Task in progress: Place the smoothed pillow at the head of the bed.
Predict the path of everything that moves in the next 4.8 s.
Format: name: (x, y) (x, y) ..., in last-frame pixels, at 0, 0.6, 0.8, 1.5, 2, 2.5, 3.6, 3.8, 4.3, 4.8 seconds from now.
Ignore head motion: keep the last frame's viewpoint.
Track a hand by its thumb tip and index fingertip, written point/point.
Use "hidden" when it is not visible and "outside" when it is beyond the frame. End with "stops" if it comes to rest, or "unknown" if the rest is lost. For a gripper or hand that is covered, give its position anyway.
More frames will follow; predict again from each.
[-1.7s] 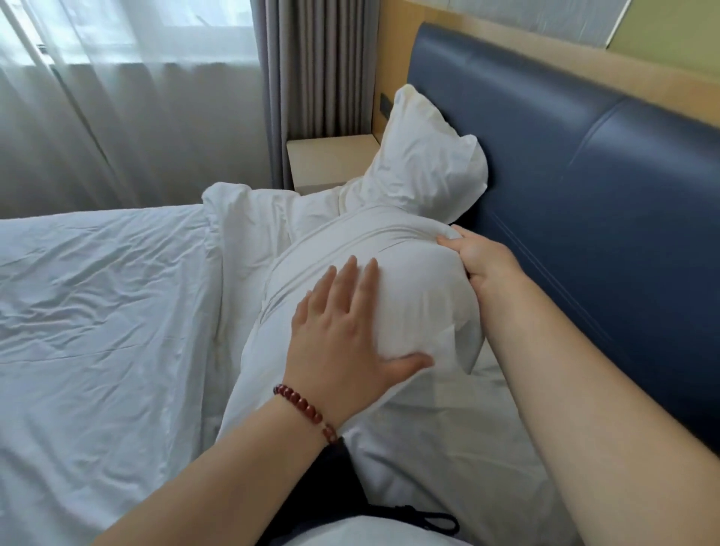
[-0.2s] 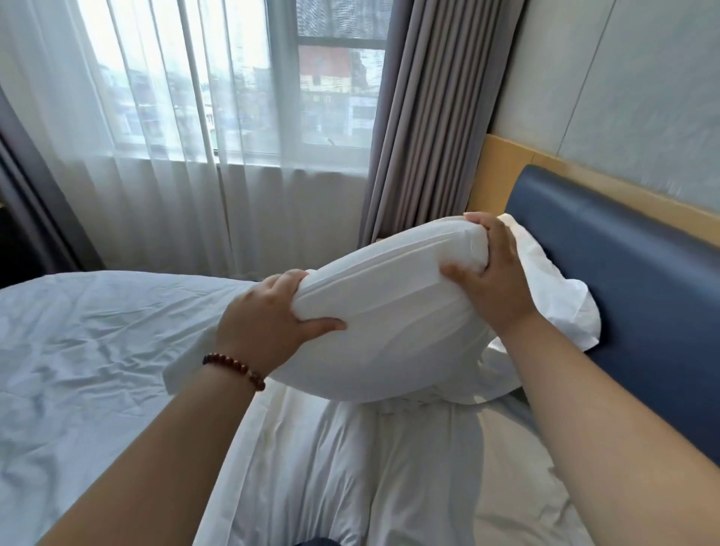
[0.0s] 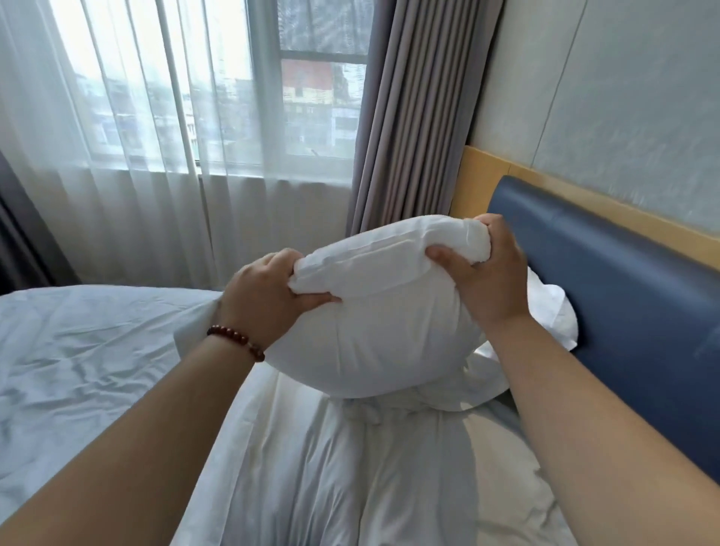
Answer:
white pillow with smooth flanged case: (377, 315) (495, 417) (507, 418) (524, 381) (527, 411) (533, 439) (544, 488) (541, 488) (552, 486) (548, 505)
left hand: (340, 296)/(298, 279) (481, 288)/(443, 257) (475, 262)/(437, 212) (483, 298)/(468, 298) (509, 331)/(491, 324) (526, 360)/(519, 337) (552, 390)/(540, 370) (548, 397)/(543, 367) (506, 456)/(510, 410) (500, 475)/(507, 435)
right hand: (429, 246)/(465, 232) (621, 285)/(661, 307) (655, 280)/(695, 298) (634, 277)/(701, 276) (637, 358)/outside (632, 390)/outside (669, 454)/outside (667, 482)/outside (528, 504)/(590, 512) (524, 534)/(567, 530)

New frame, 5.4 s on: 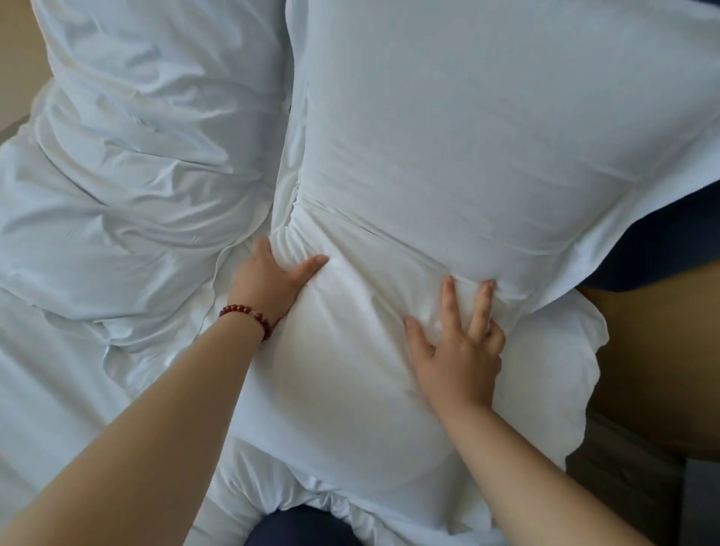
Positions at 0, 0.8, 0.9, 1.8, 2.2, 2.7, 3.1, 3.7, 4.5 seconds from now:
white pillow with smooth flanged case: (422, 248) (410, 254) (409, 259) (422, 268) (415, 272) (413, 273) (416, 265) (363, 263) (366, 252)
left hand: (321, 254)/(278, 253) (353, 295)/(327, 243) (350, 311)/(322, 258) (457, 382)/(437, 330) (449, 425)/(437, 369) (443, 414)/(434, 365) (308, 391)/(271, 349) (197, 350)/(166, 340) (172, 330)/(179, 341)
right hand: (408, 323)/(445, 282) (368, 334)/(392, 287) (369, 369)/(393, 319) (506, 357)/(522, 392) (468, 431)/(471, 462) (469, 459)/(479, 475) (346, 394)/(360, 379) (260, 334)/(248, 302) (258, 333)/(252, 301)

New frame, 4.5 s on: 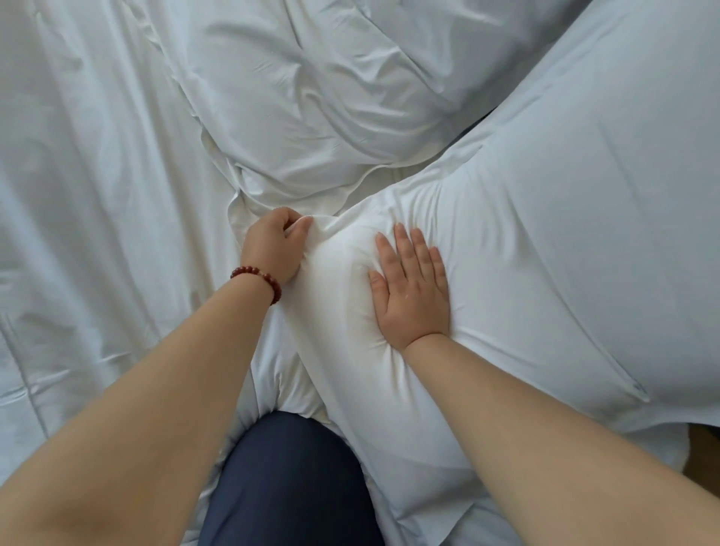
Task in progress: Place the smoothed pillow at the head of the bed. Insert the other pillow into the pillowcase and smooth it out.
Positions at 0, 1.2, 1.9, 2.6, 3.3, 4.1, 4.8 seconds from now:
white pillow with smooth flanged case: (534, 259) (549, 253) (514, 242) (498, 238) (523, 224) (518, 208) (518, 208)
left hand: (304, 216)/(302, 229) (469, 277)/(446, 226) (512, 407)/(480, 339) (513, 470)/(508, 410) (484, 533)/(493, 469) outside outside
right hand: (377, 268)/(385, 234) (493, 276)/(502, 231) (506, 404)/(517, 353) (512, 434)/(517, 381) (513, 463)/(530, 410) outside outside

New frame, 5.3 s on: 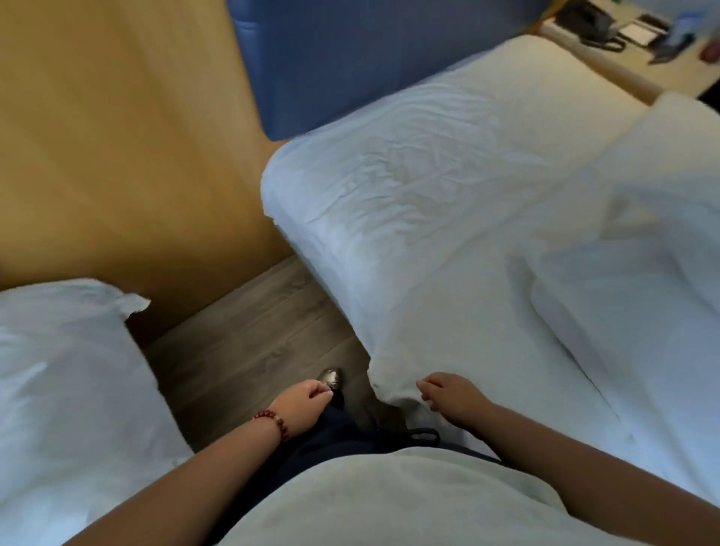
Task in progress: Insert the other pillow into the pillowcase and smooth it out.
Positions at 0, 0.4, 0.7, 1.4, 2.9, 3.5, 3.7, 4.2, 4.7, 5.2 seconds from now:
white pillow with loose wrinkled case: (681, 225) (681, 225) (681, 225) (681, 225) outside outside outside outside outside outside
left hand: (330, 393)/(332, 397) (357, 317)/(357, 327) (400, 320)/(398, 330) (703, 343)/(718, 345) outside outside outside outside outside outside
right hand: (420, 384)/(420, 398) (437, 352)/(430, 361) (465, 383)/(457, 389) outside/(719, 392) outside outside outside unknown

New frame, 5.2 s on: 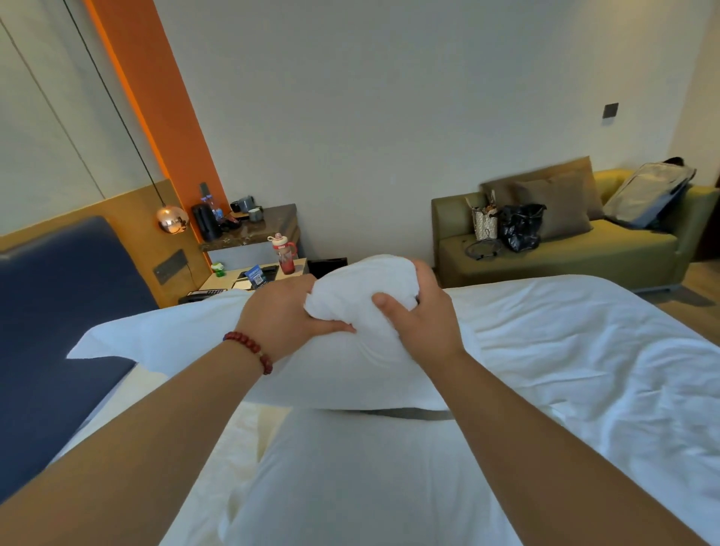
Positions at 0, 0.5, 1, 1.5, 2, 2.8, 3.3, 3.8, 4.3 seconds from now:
white pillow with loose wrinkled case: (332, 349) (146, 399) (53, 473) (66, 462) (137, 437) outside outside outside outside
left hand: (355, 323)/(327, 299) (89, 366)/(62, 339) outside outside (64, 449)/(44, 427) outside outside outside outside
right hand: (373, 293)/(395, 263) (35, 322)/(112, 273) outside (1, 415)/(53, 423) (76, 397)/(124, 391) outside/(27, 405) outside outside outside

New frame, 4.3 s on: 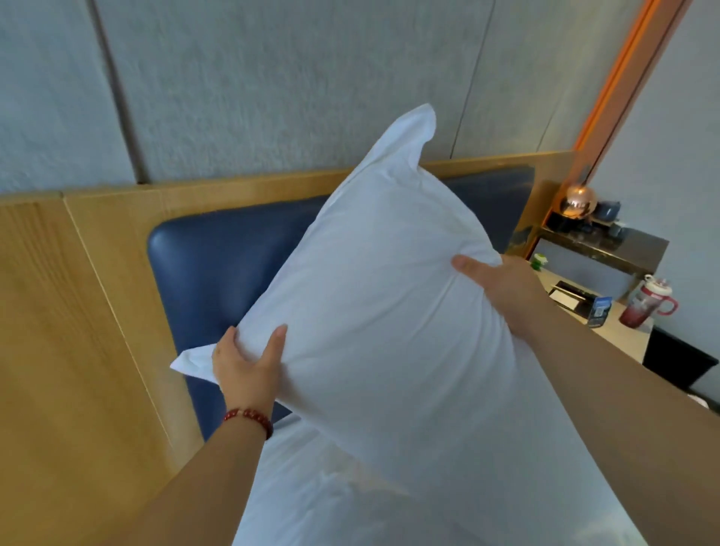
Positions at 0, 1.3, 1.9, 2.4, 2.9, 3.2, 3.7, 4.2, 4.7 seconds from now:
white pillow with loose wrinkled case: (422, 371) (412, 415) (429, 392) (430, 363) (482, 331) (502, 303) (562, 282) (521, 316) (514, 311)
left hand: (285, 325)/(257, 328) (331, 297)/(273, 308) (376, 298)/(327, 294) (402, 284)/(363, 271) (447, 232)/(410, 223) (463, 201)/(422, 203) (519, 229)/(471, 239) (480, 273)/(440, 278) (487, 258)/(455, 267)
right hand: (454, 254)/(467, 264) (475, 293)/(480, 307) (488, 296)/(492, 309) (518, 308)/(539, 332) (599, 263)/(636, 295) (612, 221)/(642, 257) (616, 206)/(626, 224) (508, 279)/(527, 274) (509, 291)/(523, 286)

